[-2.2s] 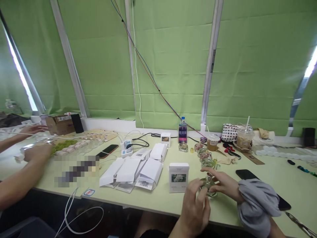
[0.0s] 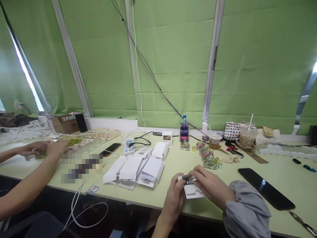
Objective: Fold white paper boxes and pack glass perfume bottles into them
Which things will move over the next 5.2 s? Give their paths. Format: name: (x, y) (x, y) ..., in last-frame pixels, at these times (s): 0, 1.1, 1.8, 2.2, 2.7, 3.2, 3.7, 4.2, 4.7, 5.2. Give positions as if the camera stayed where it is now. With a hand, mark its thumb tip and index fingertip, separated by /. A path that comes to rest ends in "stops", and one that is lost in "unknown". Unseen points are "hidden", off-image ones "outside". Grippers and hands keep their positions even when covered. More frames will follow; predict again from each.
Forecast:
white box with green floral picture: (192, 188) (195, 188) (188, 180) (188, 180) (187, 178) (192, 184) (195, 182) (194, 178) stops
left hand: (182, 189)/(186, 182) (183, 191)/(188, 184) (181, 179)/(183, 171) (181, 176)/(179, 165) (190, 185)/(183, 174) (196, 194)/(185, 164) (202, 194)/(193, 168) (202, 194)/(189, 169) (200, 195)/(198, 178) (199, 194)/(191, 175)
right hand: (197, 180)/(189, 178) (191, 180)/(191, 171) (194, 166)/(190, 169) (195, 167)/(191, 166) (202, 162)/(191, 163) (199, 163)/(193, 161) (198, 166)/(191, 162) (200, 163)/(195, 161) (196, 168)/(192, 163) (202, 163)/(196, 159)

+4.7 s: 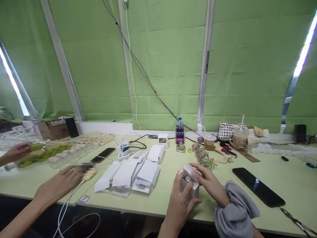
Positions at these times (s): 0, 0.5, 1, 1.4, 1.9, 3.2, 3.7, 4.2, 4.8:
white box with green floral picture: (191, 182) (190, 182) (190, 184) (188, 185) (190, 183) (187, 186) (187, 186) (186, 186) (189, 192)
left hand: (196, 198)/(194, 181) (196, 197)/(187, 178) (194, 194)/(180, 167) (194, 195)/(179, 168) (194, 195)/(184, 171) (194, 194)/(181, 174) (195, 195)/(182, 176) (194, 195)/(183, 175) (184, 188)/(180, 179)
right hand: (191, 170)/(187, 166) (197, 165)/(191, 161) (195, 177)/(200, 184) (195, 181)/(193, 180) (197, 188)/(190, 181) (190, 178)/(182, 170) (192, 178)/(183, 171) (190, 179)/(182, 172) (189, 178)/(182, 175)

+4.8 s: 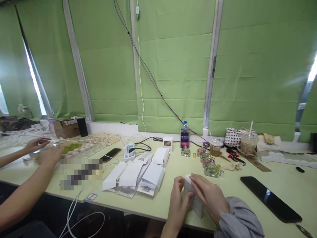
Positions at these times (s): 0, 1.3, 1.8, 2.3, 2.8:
white box with green floral picture: (195, 196) (196, 196) (200, 189) stops
left hand: (190, 192)/(186, 182) (193, 198)/(187, 176) (202, 213)/(205, 204) (194, 204)/(190, 177) (193, 205)/(196, 181)
right hand: (195, 183)/(188, 179) (199, 189)/(188, 180) (199, 185)/(197, 172) (205, 179)/(195, 174) (209, 187)/(195, 175)

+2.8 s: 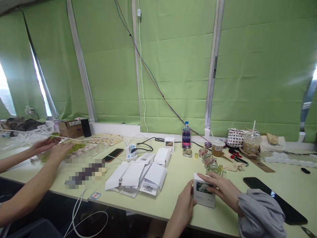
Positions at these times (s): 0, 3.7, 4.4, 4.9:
white box with green floral picture: (204, 190) (174, 145) stops
plain white paper box insert: (156, 175) (154, 174) (191, 181) (196, 191)
left hand: (196, 204)/(198, 181) (166, 176)/(156, 165) (194, 199)/(181, 170) (183, 180)/(204, 191)
right hand: (211, 187)/(197, 174) (188, 206)/(183, 192) (203, 176)/(197, 178) (206, 177)/(207, 180)

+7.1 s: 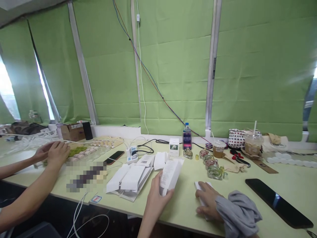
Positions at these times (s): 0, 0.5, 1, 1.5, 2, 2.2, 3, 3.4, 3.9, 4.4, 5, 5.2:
plain white paper box insert: (205, 199) (214, 202) (214, 202) (213, 200) (204, 187) (199, 192) (194, 184) (195, 186) (198, 187) stops
white box with pink floral picture: (170, 176) (184, 182) (179, 181) (164, 184) (161, 189) stops
left hand: (170, 188)/(163, 172) (174, 183)/(190, 187) (178, 193)/(172, 178) (162, 194)/(157, 179) (195, 195)/(181, 176) (207, 202)/(194, 177) (184, 193)/(183, 175) (186, 193)/(185, 175) (184, 198)/(188, 176) stops

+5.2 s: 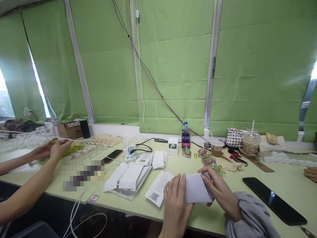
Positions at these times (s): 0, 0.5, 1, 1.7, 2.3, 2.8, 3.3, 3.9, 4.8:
plain white paper box insert: (197, 188) (196, 189) (195, 187) (201, 192) (203, 197) (203, 197) hidden hidden hidden
white box with pink floral picture: (158, 188) (158, 188) (158, 188) (167, 181) (181, 185) (182, 183) (191, 190) (188, 192) (185, 188)
left hand: (183, 199)/(185, 176) (184, 198)/(186, 176) (183, 198)/(184, 175) (166, 187)/(158, 171) (171, 175)/(188, 179) (172, 179)/(184, 175) (180, 196)/(174, 187) (179, 197)/(188, 175) (178, 190)/(173, 172)
right hand: (202, 174)/(199, 174) (201, 174)/(200, 174) (199, 177)/(195, 171) (206, 176)/(203, 168) (199, 179)/(195, 167) (191, 193)/(187, 169) (202, 176)/(199, 180) (195, 187)/(192, 174) (189, 190)/(187, 178)

